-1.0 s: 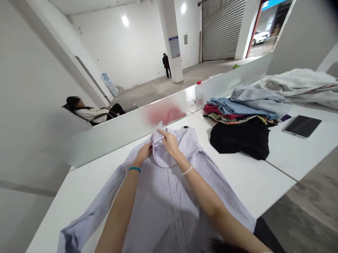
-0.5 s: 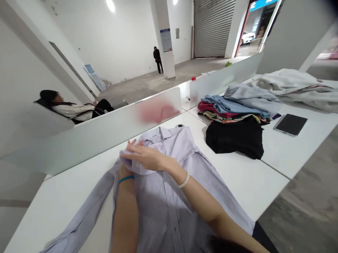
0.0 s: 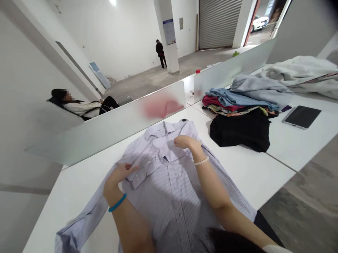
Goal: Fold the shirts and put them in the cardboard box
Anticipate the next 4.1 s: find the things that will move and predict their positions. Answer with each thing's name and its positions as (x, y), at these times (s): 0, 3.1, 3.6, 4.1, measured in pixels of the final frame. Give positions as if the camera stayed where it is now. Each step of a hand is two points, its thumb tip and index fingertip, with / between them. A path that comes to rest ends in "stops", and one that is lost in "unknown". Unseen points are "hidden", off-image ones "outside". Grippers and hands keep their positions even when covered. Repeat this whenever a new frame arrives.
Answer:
lavender striped shirt: (168, 186) (173, 180) (171, 185) (170, 186)
right hand: (176, 145)/(175, 145) (193, 142)/(199, 148) (143, 164)/(140, 157) (143, 167)/(143, 158)

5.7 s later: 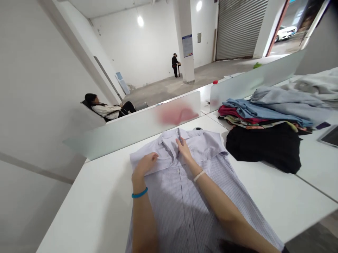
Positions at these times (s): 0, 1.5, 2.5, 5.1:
lavender striped shirt: (180, 190) (182, 192) (181, 191) (188, 189)
left hand: (156, 158)/(159, 158) (153, 158)/(147, 154) (157, 157)/(151, 152) (183, 159)/(181, 151)
right hand: (178, 139)/(179, 136) (202, 147)/(200, 146) (187, 147)/(191, 140) (227, 156)/(231, 146)

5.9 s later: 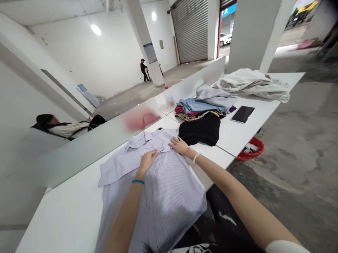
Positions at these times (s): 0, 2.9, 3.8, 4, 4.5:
lavender striped shirt: (156, 186) (153, 179) (153, 186) (155, 198) (150, 206)
right hand: (173, 146)/(168, 145) (186, 142)/(185, 146) (178, 164)/(176, 154) (186, 173)/(183, 163) (217, 194)/(216, 191)

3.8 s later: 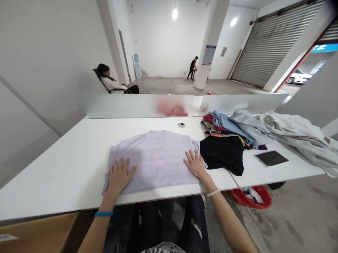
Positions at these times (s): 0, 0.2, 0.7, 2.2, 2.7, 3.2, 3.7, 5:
lavender striped shirt: (156, 162) (154, 170) (150, 172) (149, 172) (137, 170) (135, 171) (134, 173) (146, 186)
left hand: (135, 167)/(128, 158) (131, 178)/(125, 167) (166, 201)/(174, 188) (115, 167)/(125, 160) unknown
right hand: (185, 159)/(186, 151) (188, 170)/(189, 161) (206, 202)/(205, 200) (181, 164)/(178, 160) (109, 198)/(111, 180) (143, 201)/(136, 204) (161, 199)/(153, 208) (166, 187)/(171, 177)

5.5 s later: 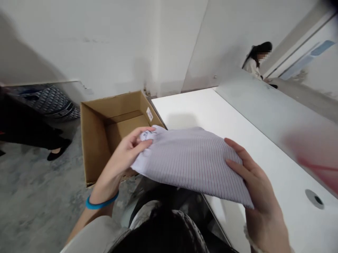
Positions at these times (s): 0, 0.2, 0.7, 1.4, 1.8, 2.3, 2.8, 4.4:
lavender striped shirt: (190, 160) (149, 136) (118, 122) (150, 127) stops
left hand: (153, 141)/(154, 133) (101, 121)/(96, 116) (91, 129)/(89, 126) (141, 140)/(149, 138) (194, 165)/(199, 168) (239, 233)/(260, 242) (239, 226)/(266, 243) (242, 224)/(257, 233)
right hand: (226, 157)/(226, 141) (179, 112)/(177, 102) (140, 119)/(134, 115) (165, 148)/(162, 143) (220, 211)/(214, 215) outside outside unknown

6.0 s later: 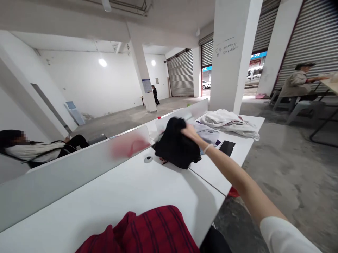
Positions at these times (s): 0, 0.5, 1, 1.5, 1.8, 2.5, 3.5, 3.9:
red plaid shirt: (145, 233) (145, 233) outside outside outside (77, 239) outside (140, 229)
black garment: (177, 144) (208, 149) stops
right hand: (182, 131)/(180, 125) (173, 154)/(169, 151) (135, 237)/(135, 240) (170, 115)/(168, 115) (168, 176)/(164, 176) (142, 166)/(140, 165) (152, 198)/(157, 197) (185, 168)/(189, 167)

